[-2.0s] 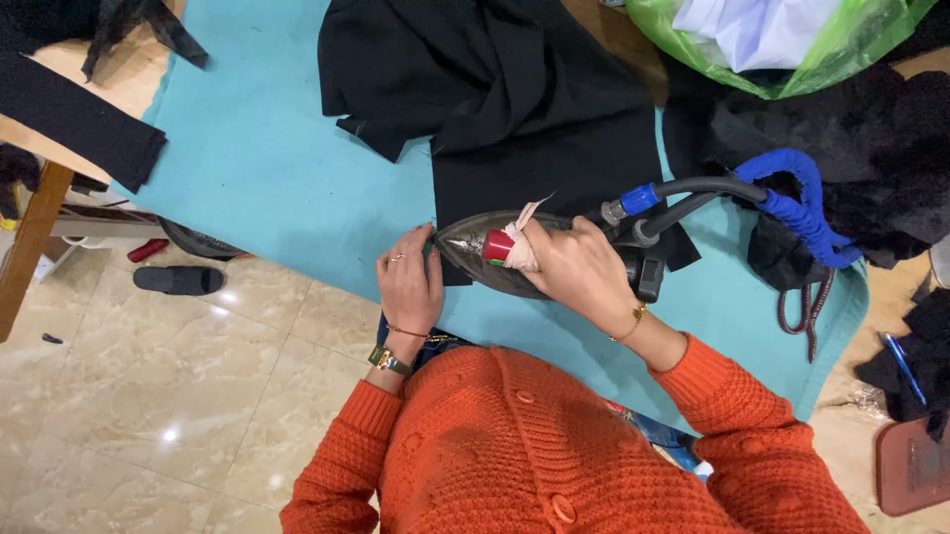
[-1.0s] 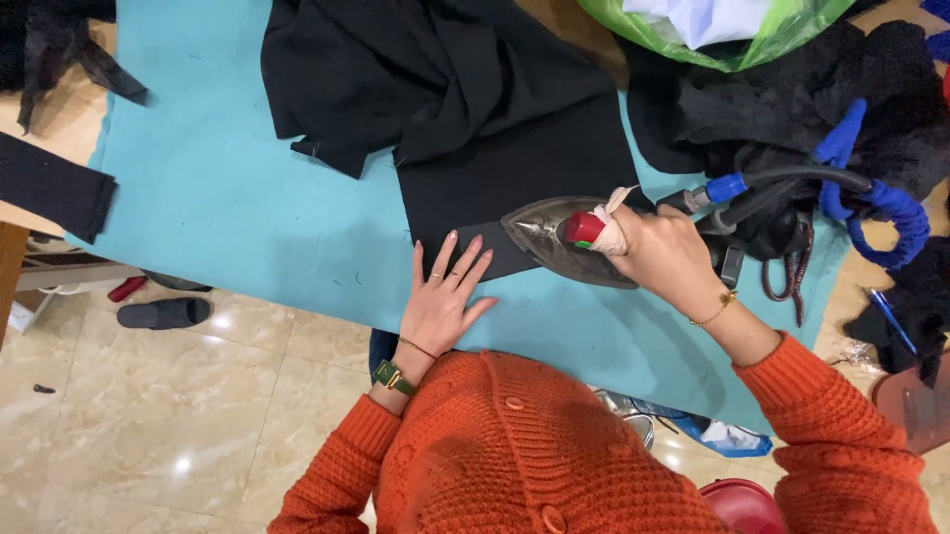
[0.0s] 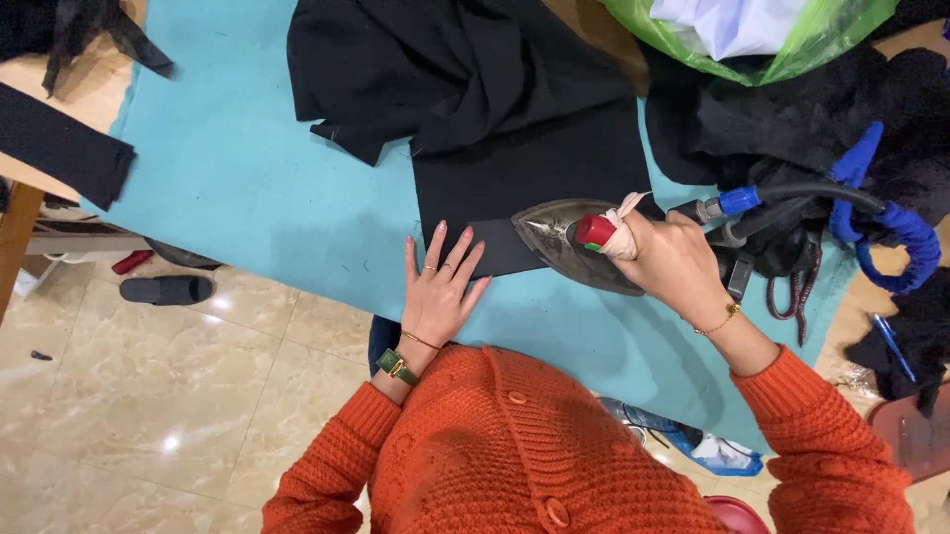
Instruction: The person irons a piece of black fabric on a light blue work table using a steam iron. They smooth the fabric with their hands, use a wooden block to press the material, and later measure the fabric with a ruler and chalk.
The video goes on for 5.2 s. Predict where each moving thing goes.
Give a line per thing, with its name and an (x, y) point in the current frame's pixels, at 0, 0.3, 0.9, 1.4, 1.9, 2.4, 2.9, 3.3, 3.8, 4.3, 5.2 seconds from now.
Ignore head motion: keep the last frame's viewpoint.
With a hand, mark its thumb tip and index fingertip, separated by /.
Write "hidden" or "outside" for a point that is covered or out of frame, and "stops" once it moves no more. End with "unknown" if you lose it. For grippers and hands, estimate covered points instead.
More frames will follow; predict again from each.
steam iron with red handle: (623, 248) (588, 244) (504, 244) (569, 243) (587, 236) (505, 248) (515, 247) (600, 235) (590, 238) (507, 249) (575, 251)
left hand: (489, 277)/(485, 243) (482, 281)/(480, 270) (469, 285)/(468, 271) (468, 277)/(465, 262) (463, 275)/(461, 255) (461, 283)/(454, 262) (458, 276)/(446, 253) (503, 299)/(497, 260) (475, 275)/(476, 258) (463, 286)/(454, 259) (480, 279)/(476, 263)
right hand: (615, 249)/(628, 230) (576, 253)/(587, 229) (488, 258)/(490, 221) (565, 257)/(560, 234) (578, 245)/(585, 224) (495, 266)/(489, 227) (507, 262)/(507, 229) (588, 239)/(602, 222) (578, 253)/(585, 224) (493, 264)/(493, 227) (564, 257)/(571, 227)

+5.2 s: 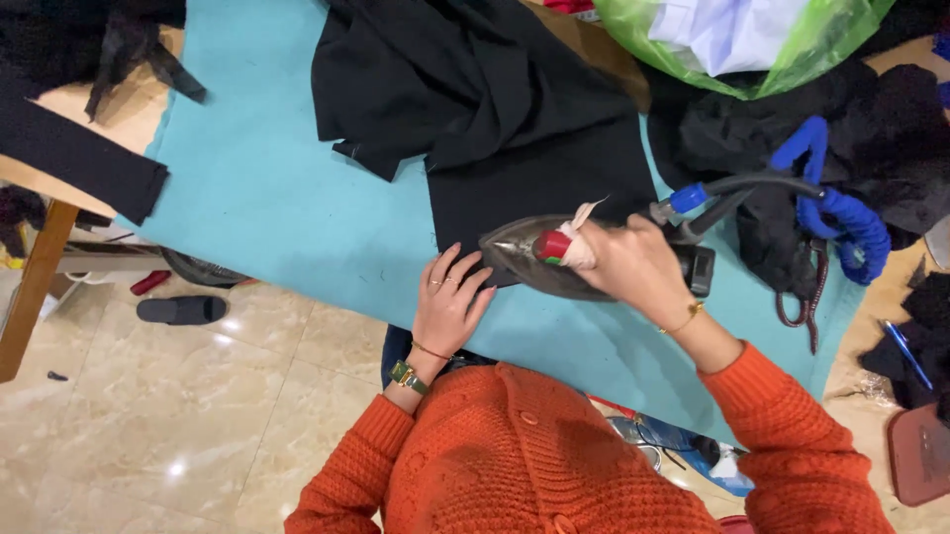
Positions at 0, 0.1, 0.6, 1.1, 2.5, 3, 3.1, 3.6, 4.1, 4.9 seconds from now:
steam iron with red handle: (586, 258) (590, 248) (586, 249) (537, 252) (593, 236) (573, 270) (571, 286) (615, 299) (581, 245) (573, 270)
left hand: (494, 287)/(490, 271) (492, 287)/(490, 274) (484, 284)/(483, 281) (477, 286)/(465, 265) (483, 285)/(468, 258) (482, 285)/(467, 256) (481, 283)/(466, 254) (497, 282)/(498, 263) (485, 283)/(487, 268) (466, 280)/(471, 261)
right hand: (575, 264)/(581, 235) (580, 256)/(585, 227) (575, 266)/(583, 242) (516, 254)/(524, 232) (576, 238)/(592, 222) (555, 287)/(557, 255) (551, 301)/(558, 276) (609, 296)/(613, 286) (569, 240)/(575, 220) (566, 279)/(571, 260)

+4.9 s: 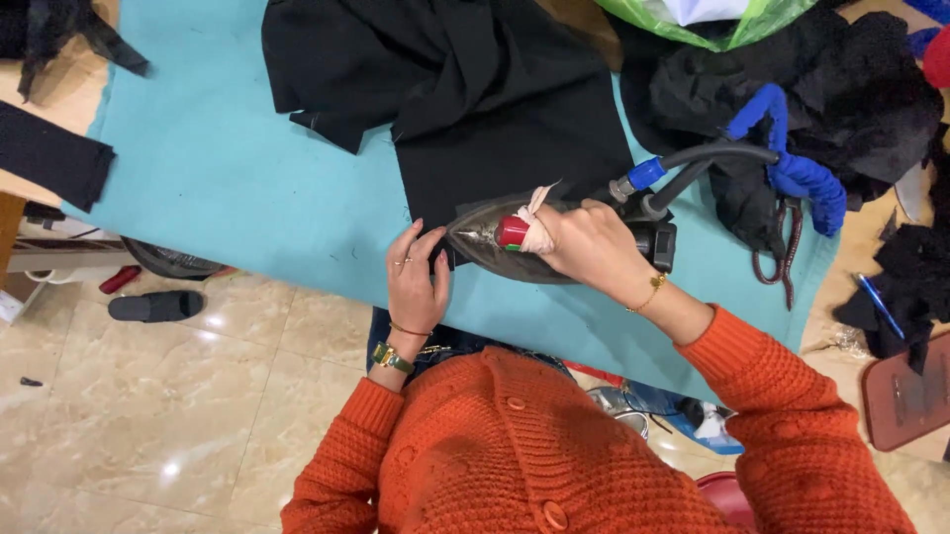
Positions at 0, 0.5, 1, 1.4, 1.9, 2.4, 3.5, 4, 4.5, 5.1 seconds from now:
steam iron with red handle: (551, 239) (533, 235) (638, 296) (693, 310) stops
left hand: (439, 252)/(442, 232) (437, 252)/(438, 231) (474, 268)/(469, 248) (438, 262)/(462, 249) (449, 252)/(451, 249) (444, 233)/(443, 231) (428, 221)/(441, 216) (460, 220)/(440, 214) (459, 228)/(450, 207) (453, 241)/(459, 233)
right hand: (541, 246)/(545, 225) (521, 241)/(524, 218) (639, 309)/(645, 295) (713, 287)/(701, 272) (637, 234)/(631, 206) (642, 194)/(641, 189) (629, 168)/(628, 150) (624, 181)/(624, 169) (637, 203)/(634, 193) (646, 204)/(636, 192)

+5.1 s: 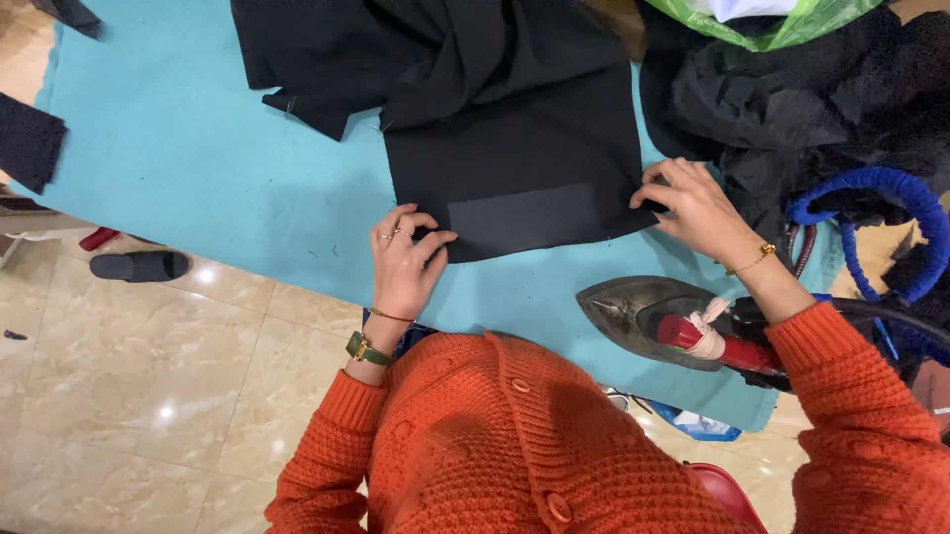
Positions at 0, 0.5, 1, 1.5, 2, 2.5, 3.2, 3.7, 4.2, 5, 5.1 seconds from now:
steam iron with red handle: (686, 326) (686, 326) (686, 326) (686, 326) (685, 327) (614, 244) (582, 226) (538, 223) (539, 224) (606, 243) (606, 242)
left hand: (444, 246)/(450, 240) (447, 221)/(438, 220) (469, 220)/(479, 216) (477, 232)/(481, 214) (477, 235)/(479, 215) (480, 236)/(479, 215) (439, 227)/(438, 208) (400, 229)/(409, 220) (364, 232)/(371, 215) stops
right hand: (653, 217)/(645, 205) (629, 181)/(645, 174) (640, 187)/(651, 154) (659, 192)/(678, 136) (673, 361)/(673, 312) (592, 258)/(616, 225) (539, 247)/(561, 208) (485, 236)/(511, 199) (485, 242)/(515, 206) (570, 240)/(608, 214) (570, 241)/(606, 214)

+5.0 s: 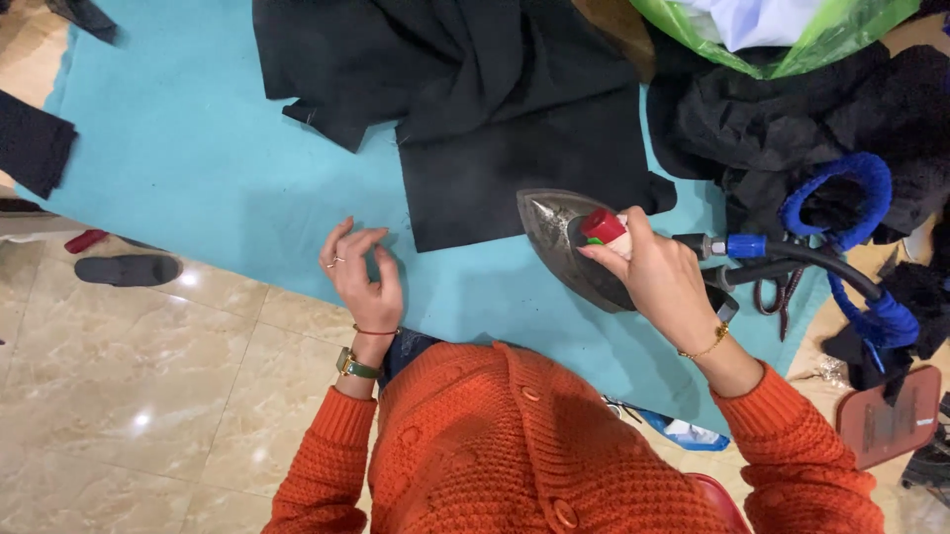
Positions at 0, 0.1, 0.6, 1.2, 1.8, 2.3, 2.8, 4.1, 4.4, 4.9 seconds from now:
steam iron with red handle: (612, 258) (611, 257) (545, 244) (574, 232) (586, 227) (584, 233) (575, 235) (549, 278) stops
wooden block: (620, 33) (620, 33) (620, 33) (620, 33) outside (578, 16) outside (226, 188) stops
left hand: (377, 245)/(387, 234) (378, 245)/(387, 236) (376, 244)/(387, 235) (384, 241)/(390, 234) outside (557, 25)/outside outside (334, 152)/(384, 139) (402, 148)/(427, 139) (481, 161)/(488, 135)
right hand: (586, 256)/(622, 232) (585, 257)/(620, 231) (499, 273)/(525, 233) (519, 272)/(548, 236) (522, 266)/(560, 231) (520, 268)/(566, 241) (513, 264)/(557, 228) (442, 323)/(439, 287) (433, 311)/(443, 296) (452, 310)/(480, 292)

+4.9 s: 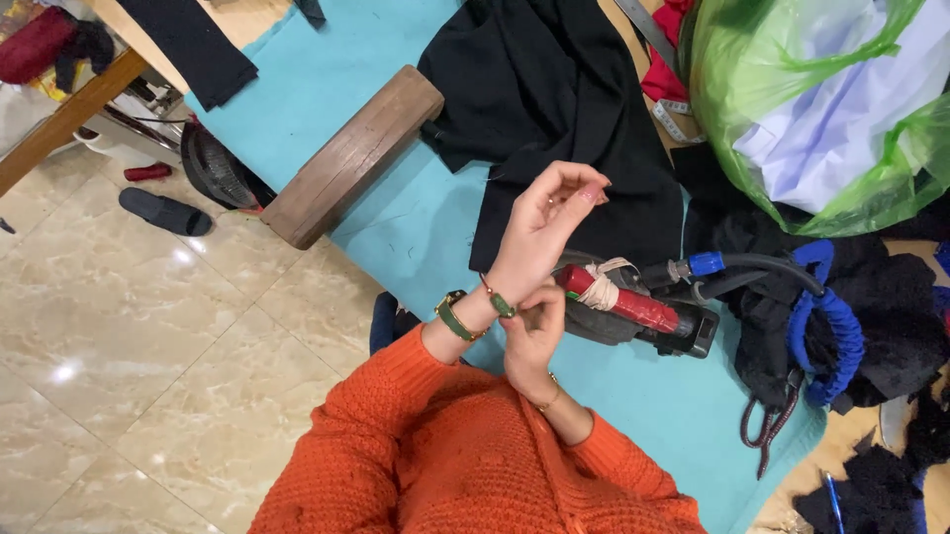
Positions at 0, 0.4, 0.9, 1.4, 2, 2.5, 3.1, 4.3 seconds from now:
steam iron with red handle: (603, 304) (603, 304) (603, 304) (607, 292) (577, 272) (619, 280) (625, 286) (578, 285)
left hand: (594, 189)/(605, 173) (643, 228)/(663, 213) (619, 219)/(617, 221) (411, 176)/(372, 120) (388, 171)/(365, 114) (389, 168)/(366, 110) (389, 167)/(367, 110) (386, 175)/(368, 107)
right hand: (507, 311)/(529, 310) (513, 323)/(512, 279) (482, 300)/(491, 252) (578, 322)/(609, 274) (529, 293)/(567, 265) (576, 296)/(616, 282) (581, 302)/(625, 292) (532, 299)/(579, 285)

